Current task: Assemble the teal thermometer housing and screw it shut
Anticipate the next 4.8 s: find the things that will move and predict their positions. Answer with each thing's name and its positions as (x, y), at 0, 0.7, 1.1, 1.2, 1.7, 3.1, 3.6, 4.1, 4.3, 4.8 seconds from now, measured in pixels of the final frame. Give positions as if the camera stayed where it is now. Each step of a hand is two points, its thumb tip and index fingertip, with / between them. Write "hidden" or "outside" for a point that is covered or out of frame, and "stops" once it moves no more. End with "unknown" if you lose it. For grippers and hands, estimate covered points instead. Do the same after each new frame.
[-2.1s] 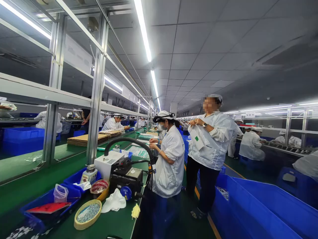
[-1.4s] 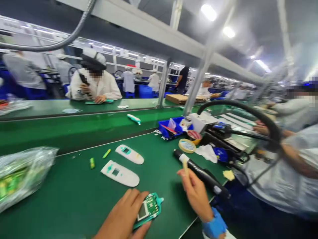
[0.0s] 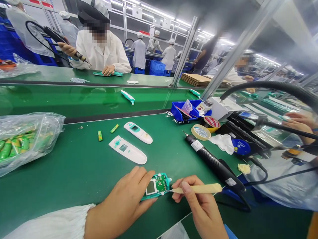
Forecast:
teal thermometer housing with circuit board: (152, 188) (152, 187) (152, 187) (152, 186) (152, 188) hidden outside (287, 165) (290, 167) outside
white thermometer front cover: (128, 150) (128, 150) (128, 150) (128, 150) (128, 150) outside (311, 195) (279, 177) (281, 189) (279, 172)
cream-handled pointed tool: (198, 189) (192, 188) (190, 187) (190, 187) (198, 170) (184, 143) stops
right hand: (184, 182)/(175, 189) (180, 182)/(170, 191) (177, 182)/(169, 190) (177, 183)/(169, 190) (184, 165)/(178, 171) outside unknown

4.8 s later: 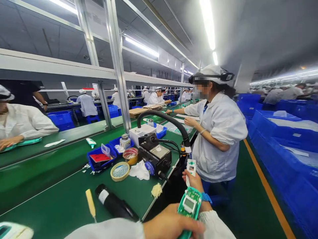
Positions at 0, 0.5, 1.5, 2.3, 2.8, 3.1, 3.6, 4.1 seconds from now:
teal thermometer housing with circuit board: (189, 209) outside outside outside outside outside outside outside
white thermometer front cover: (191, 171) (127, 212) outside outside outside outside outside outside
left hand: (204, 220)/(197, 219) outside outside outside outside outside outside outside
right hand: (187, 165)/(185, 167) (122, 207)/(119, 196) outside (6, 216)/outside outside outside outside outside

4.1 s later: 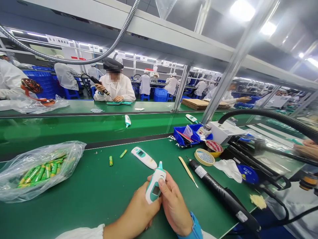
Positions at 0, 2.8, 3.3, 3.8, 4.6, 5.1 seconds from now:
teal thermometer housing with circuit board: (155, 189) hidden hidden (146, 189) (173, 192) (162, 183)
white thermometer front cover: (155, 189) hidden hidden (144, 192) (185, 198) (171, 175)

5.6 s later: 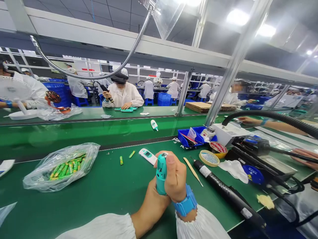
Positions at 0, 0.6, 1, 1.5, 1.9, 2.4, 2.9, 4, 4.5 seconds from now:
teal thermometer housing with circuit board: (161, 174) (157, 173) (152, 186) (159, 195) (166, 187) (154, 178) (158, 170) (158, 167) (161, 168)
white thermometer front cover: (165, 169) (170, 174) (190, 178) (188, 182) (188, 182) (184, 182) (181, 184) (179, 188) (181, 189)
left hand: (183, 192)/(173, 184) (171, 193)/(167, 176) (155, 179)/(153, 165) (159, 173)/(158, 157) (175, 201)/(176, 195) (169, 183)/(163, 183) (172, 172)/(168, 171) (171, 174)/(165, 173) (173, 175)/(168, 174)
right hand: (169, 156)/(155, 160) (173, 153)/(171, 161) (187, 176)/(194, 178) unknown

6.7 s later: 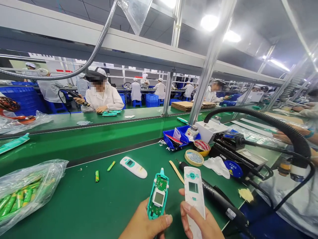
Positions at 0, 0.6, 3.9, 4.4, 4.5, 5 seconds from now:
teal thermometer housing with circuit board: (158, 200) (161, 206) hidden hidden (154, 180) (151, 176)
white thermometer front cover: hidden (186, 192) hidden (199, 193) (172, 187) (159, 175)
left hand: (174, 213)/(168, 212) (179, 222)/(172, 219) unknown

